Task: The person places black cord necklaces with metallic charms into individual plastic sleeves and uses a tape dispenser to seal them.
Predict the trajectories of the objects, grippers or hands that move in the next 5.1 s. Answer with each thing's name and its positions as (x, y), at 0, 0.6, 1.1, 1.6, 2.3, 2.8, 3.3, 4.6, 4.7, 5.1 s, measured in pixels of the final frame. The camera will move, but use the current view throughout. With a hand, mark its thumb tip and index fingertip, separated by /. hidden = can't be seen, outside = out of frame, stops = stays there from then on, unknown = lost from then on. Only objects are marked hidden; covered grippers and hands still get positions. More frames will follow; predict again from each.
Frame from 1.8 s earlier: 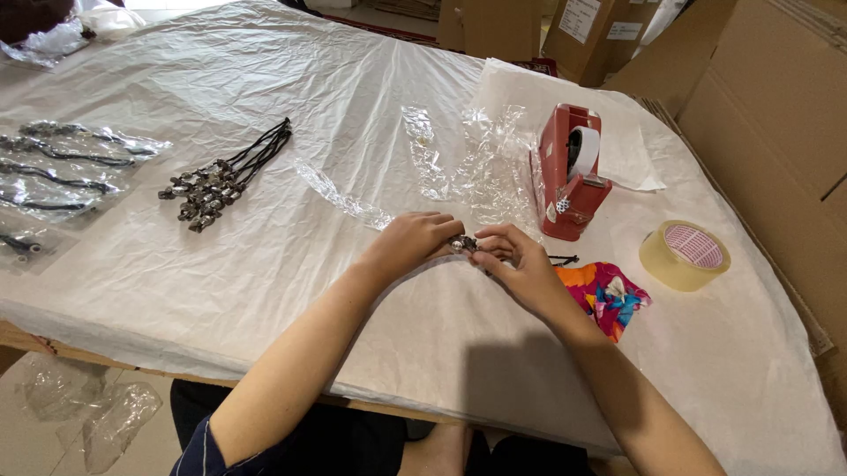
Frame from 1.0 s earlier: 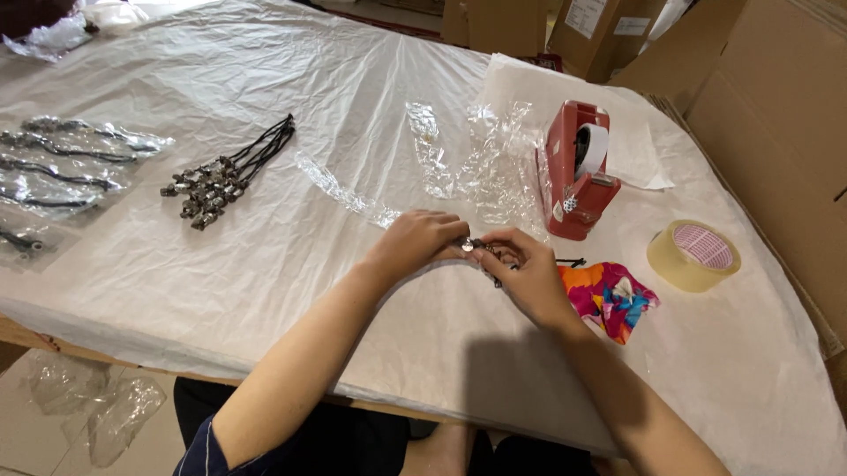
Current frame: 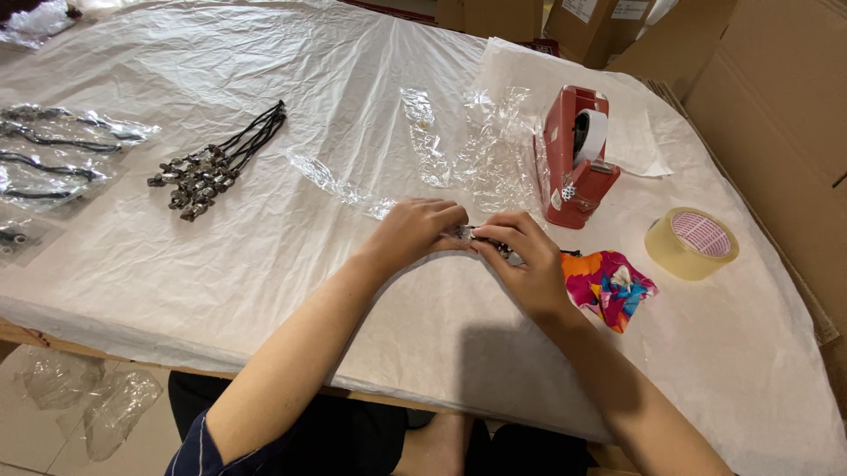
black cord necklace with metallic charms: (500, 247) (500, 251) (495, 246) (491, 241) (492, 244) (490, 234) (488, 243) (473, 242) stops

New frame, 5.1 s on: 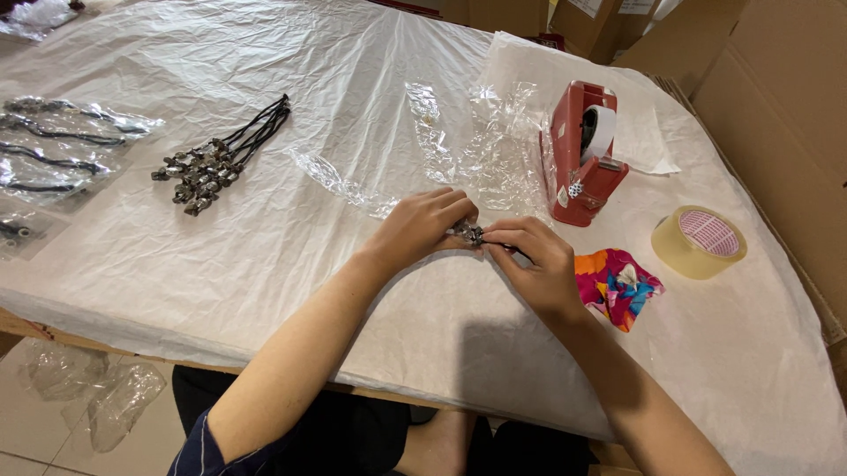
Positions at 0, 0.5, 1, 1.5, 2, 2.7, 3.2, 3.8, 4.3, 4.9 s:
black cord necklace with metallic charms: (478, 237) (481, 237) (483, 238) (477, 231) (482, 222) (482, 38) (429, 130) (505, 189) (504, 180) (479, 231)
clear plastic sleeve: (371, 204) (376, 204) (379, 206) (375, 205) (374, 202) (441, 169) (416, 215) (463, 286) (468, 299) (443, 306)
left hand: (481, 251)/(468, 220) (479, 248)/(475, 223) (481, 250)/(472, 231) (477, 234)/(474, 221) (480, 228)/(467, 217) outside/(551, 22) (442, 47)/(465, 94) (537, 182)/(539, 208) (518, 157)/(548, 200) (529, 162)/(561, 202)
right hand: (484, 240)/(482, 240) (482, 237)/(482, 232) (477, 241)/(481, 232) (487, 239)/(484, 232) (495, 241)/(492, 209) (471, 201)/(479, 130) (474, 199)/(516, 118) (514, 116)/(522, 107) (545, 82)/(548, 67) (518, 174)/(508, 157)

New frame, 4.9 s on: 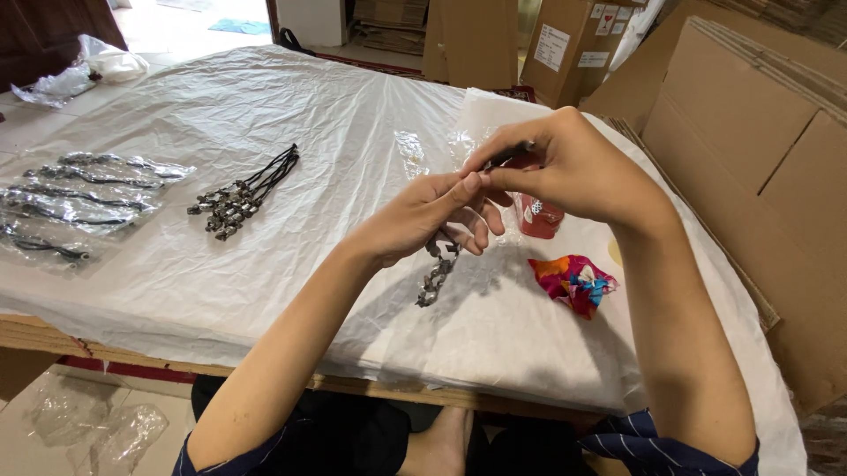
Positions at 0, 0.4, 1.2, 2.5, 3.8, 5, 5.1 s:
black cord necklace with metallic charms: (453, 225) (454, 224) (444, 232) (435, 254) (438, 261) (459, 245) (462, 241)
clear plastic sleeve: (431, 280) (430, 279) (429, 278) (426, 275) (430, 274) (459, 245) (467, 228)
left hand: (479, 177)/(508, 205) (466, 172)/(499, 198) (462, 163)/(503, 200) (467, 145)/(507, 191) (462, 147)/(517, 190) (465, 205)/(492, 204) (463, 231)/(481, 213)
right hand: (473, 185)/(467, 175) (479, 167)/(481, 158) (476, 155)/(479, 135) (473, 150)/(469, 144) (480, 163)/(471, 165) (492, 123)/(495, 126) (507, 99)/(510, 100)

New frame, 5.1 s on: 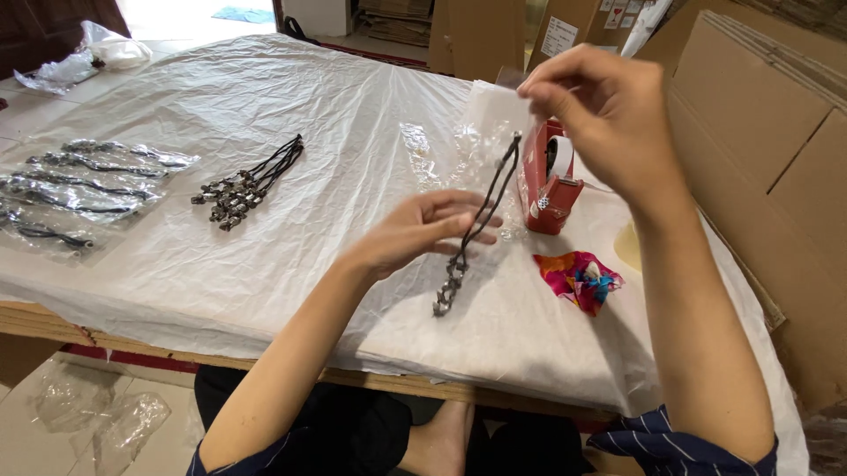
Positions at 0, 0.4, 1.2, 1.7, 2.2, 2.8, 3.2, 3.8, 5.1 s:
black cord necklace with metallic charms: (474, 231) (472, 222) (420, 241) (414, 229) (413, 223) (413, 237) (418, 248) (419, 265) (419, 267)
clear plastic sleeve: (479, 218) (482, 200) (423, 259) (417, 245) (415, 231) (413, 241) (419, 252) (419, 267) (419, 270)
left hand: (475, 221)/(491, 204) (457, 268)/(454, 259) (404, 233)/(424, 230) (435, 343)/(430, 312) (424, 307)/(423, 302) (414, 306)/(412, 304) (414, 308)/(411, 305) (417, 317)/(416, 309) (422, 321)/(420, 314)
right hand: (524, 87)/(527, 88) (532, 80)/(535, 76) (463, 346)/(448, 338) (456, 328)/(442, 317) (450, 302)/(446, 301) (452, 308)/(449, 302) (450, 313)/(451, 318) (450, 321)/(450, 325) (442, 326)/(438, 310)

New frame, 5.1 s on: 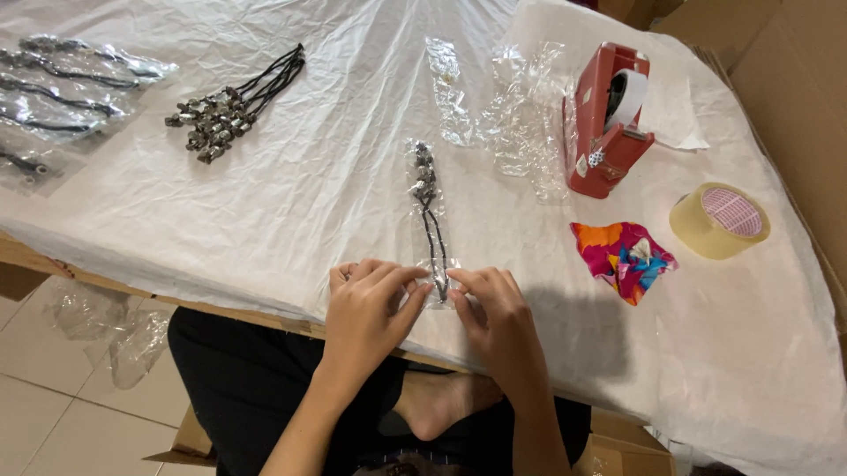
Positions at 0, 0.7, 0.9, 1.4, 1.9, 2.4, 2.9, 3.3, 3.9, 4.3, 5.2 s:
left hand: (428, 286)/(427, 276) (427, 287)/(420, 269) (428, 289)/(422, 272) (424, 289)/(420, 266) (436, 316)/(455, 268) (461, 324)/(453, 277) (457, 321)/(449, 277) (468, 323)/(453, 281) stops
right hand: (452, 294)/(448, 274) (455, 293)/(443, 268) (453, 293)/(442, 272) (464, 298)/(441, 275) (483, 309)/(464, 275) (475, 302)/(451, 270) (472, 300)/(444, 269) (688, 139)/(687, 129) (629, 123)/(636, 126) (641, 109)/(640, 118) (645, 121)/(640, 124)

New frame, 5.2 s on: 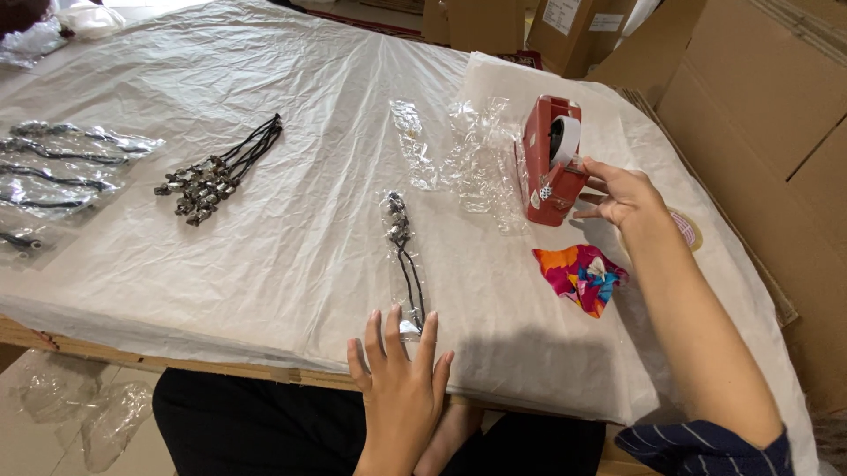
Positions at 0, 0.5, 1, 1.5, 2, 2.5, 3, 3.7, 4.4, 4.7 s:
right hand: (581, 162)/(578, 164) (573, 167)/(573, 178) (616, 164)/(567, 190) (579, 161)/(567, 174) (577, 174)/(566, 181) (573, 171)/(562, 182) (570, 174)/(561, 184) (552, 188)/(542, 199) (445, 241)/(440, 227) (433, 255)/(419, 249)

